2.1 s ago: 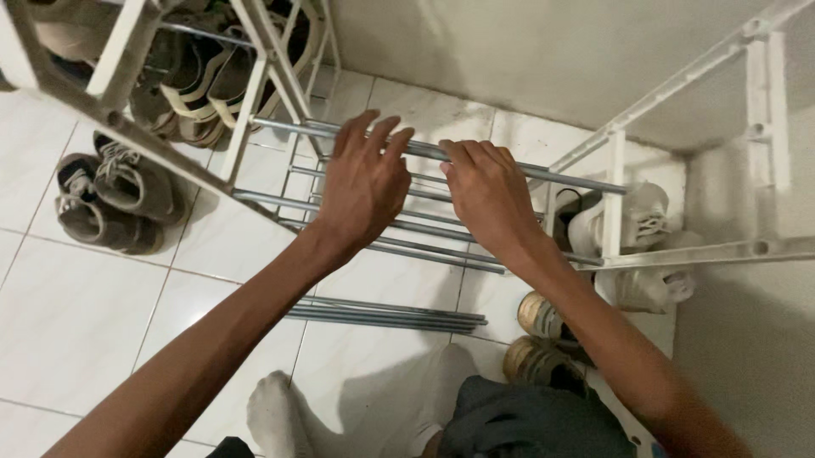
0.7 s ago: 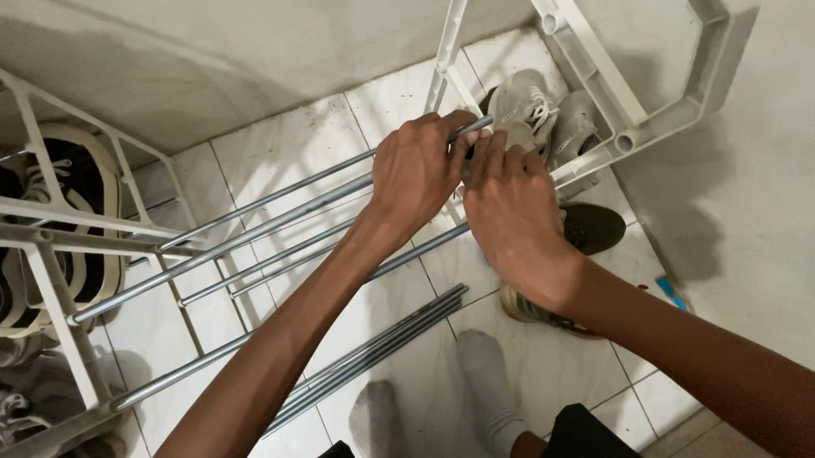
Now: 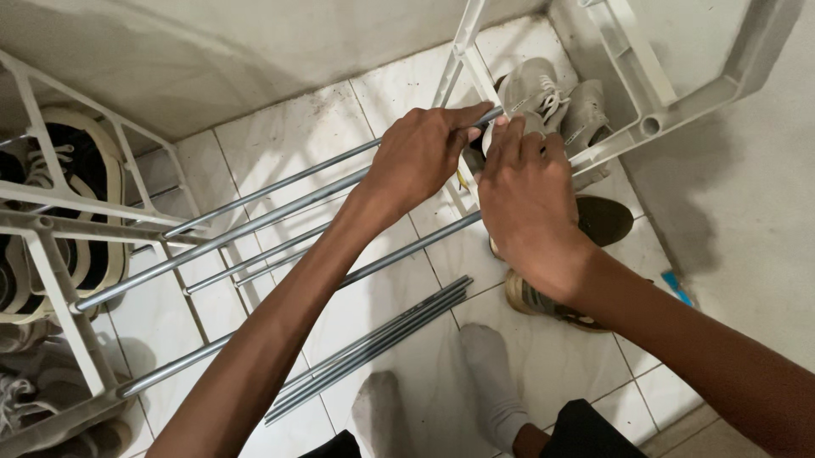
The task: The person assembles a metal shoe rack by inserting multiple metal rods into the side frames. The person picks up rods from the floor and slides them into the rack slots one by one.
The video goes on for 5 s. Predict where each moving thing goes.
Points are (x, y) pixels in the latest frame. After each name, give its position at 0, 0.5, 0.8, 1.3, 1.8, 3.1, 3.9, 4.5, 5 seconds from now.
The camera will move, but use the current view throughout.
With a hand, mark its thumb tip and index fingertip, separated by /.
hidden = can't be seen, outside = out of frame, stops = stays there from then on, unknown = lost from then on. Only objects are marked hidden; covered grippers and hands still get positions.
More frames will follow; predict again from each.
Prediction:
left hand: (472, 133)/(488, 107) (478, 106)/(475, 96) (491, 97)/(491, 120) (488, 105)/(486, 84) (477, 115)/(486, 91) (484, 122)/(490, 85) (479, 120)/(482, 92) (448, 141)/(439, 137) (451, 127)/(438, 142)
right hand: (487, 180)/(506, 122) (491, 170)/(503, 115) (513, 179)/(508, 114) (525, 200)/(512, 117) (526, 199)/(517, 118) (521, 188)/(512, 114) (512, 178)/(507, 106) (459, 155)/(493, 99) (451, 160)/(475, 104)

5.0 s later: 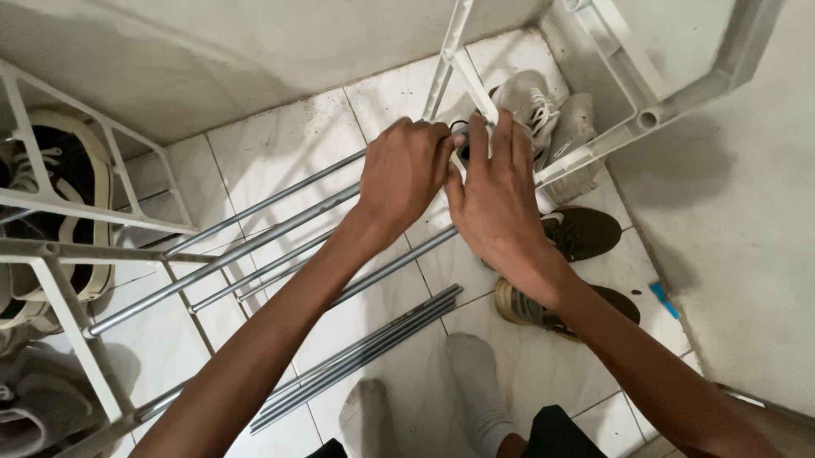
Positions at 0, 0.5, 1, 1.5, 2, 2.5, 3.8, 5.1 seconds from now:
gray metal rod: (290, 225) (296, 216) (296, 217) (289, 225) (290, 219) (249, 224) (257, 219) (185, 234)
left hand: (454, 139)/(440, 154) (444, 154)/(436, 145) (456, 146)/(432, 159) (431, 164)/(421, 155) (407, 164)/(402, 160) (332, 187)/(326, 168) (290, 194)/(301, 179) (321, 213)/(299, 205)
right hand: (453, 171)/(478, 118) (456, 170)/(484, 112) (458, 171)/(460, 127) (449, 164)/(461, 124) (425, 177)/(425, 139) (361, 188)/(355, 158) (308, 183)/(315, 173) (318, 183)/(334, 175)

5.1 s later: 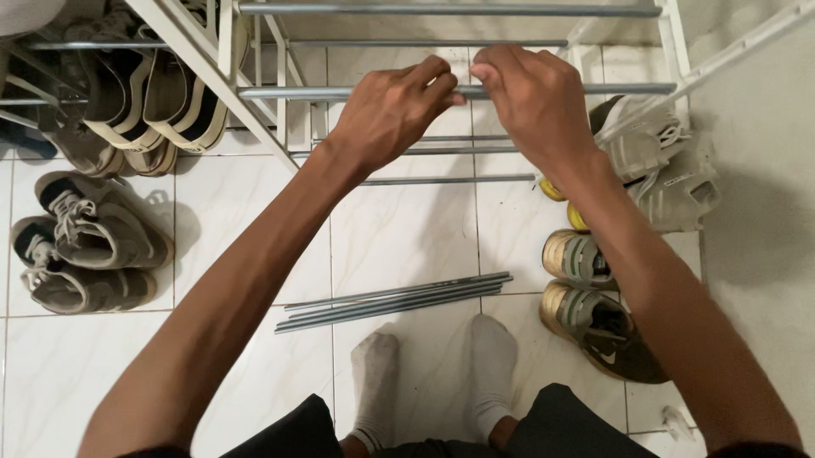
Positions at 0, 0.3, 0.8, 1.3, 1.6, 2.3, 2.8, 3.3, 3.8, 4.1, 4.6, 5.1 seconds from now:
bundle of gray metal rods: (393, 302) (393, 302) (393, 302) (393, 302) (393, 302) (393, 302) (393, 302) (393, 302) (391, 348) (389, 335) (389, 298) (397, 255)
left hand: (460, 104)/(441, 92) (462, 88)/(444, 73) (441, 104)/(449, 95) (441, 104)/(446, 91) (439, 117)/(431, 106) (350, 253)/(352, 234) (337, 301)/(338, 281) (382, 362)/(378, 319) (378, 387)/(380, 347) (373, 351)/(375, 339) (373, 314)/(374, 306) (381, 267)/(384, 258)
right hand: (475, 68)/(486, 69) (468, 98)/(472, 70) (463, 97)/(471, 92) (464, 100)/(464, 87) (459, 114)/(461, 106) (384, 249)/(381, 236) (378, 286)/(378, 274) (420, 319)/(423, 300) (426, 367)/(423, 337) (434, 346)/(419, 327) (436, 310)/(426, 301) (438, 260)/(432, 248)

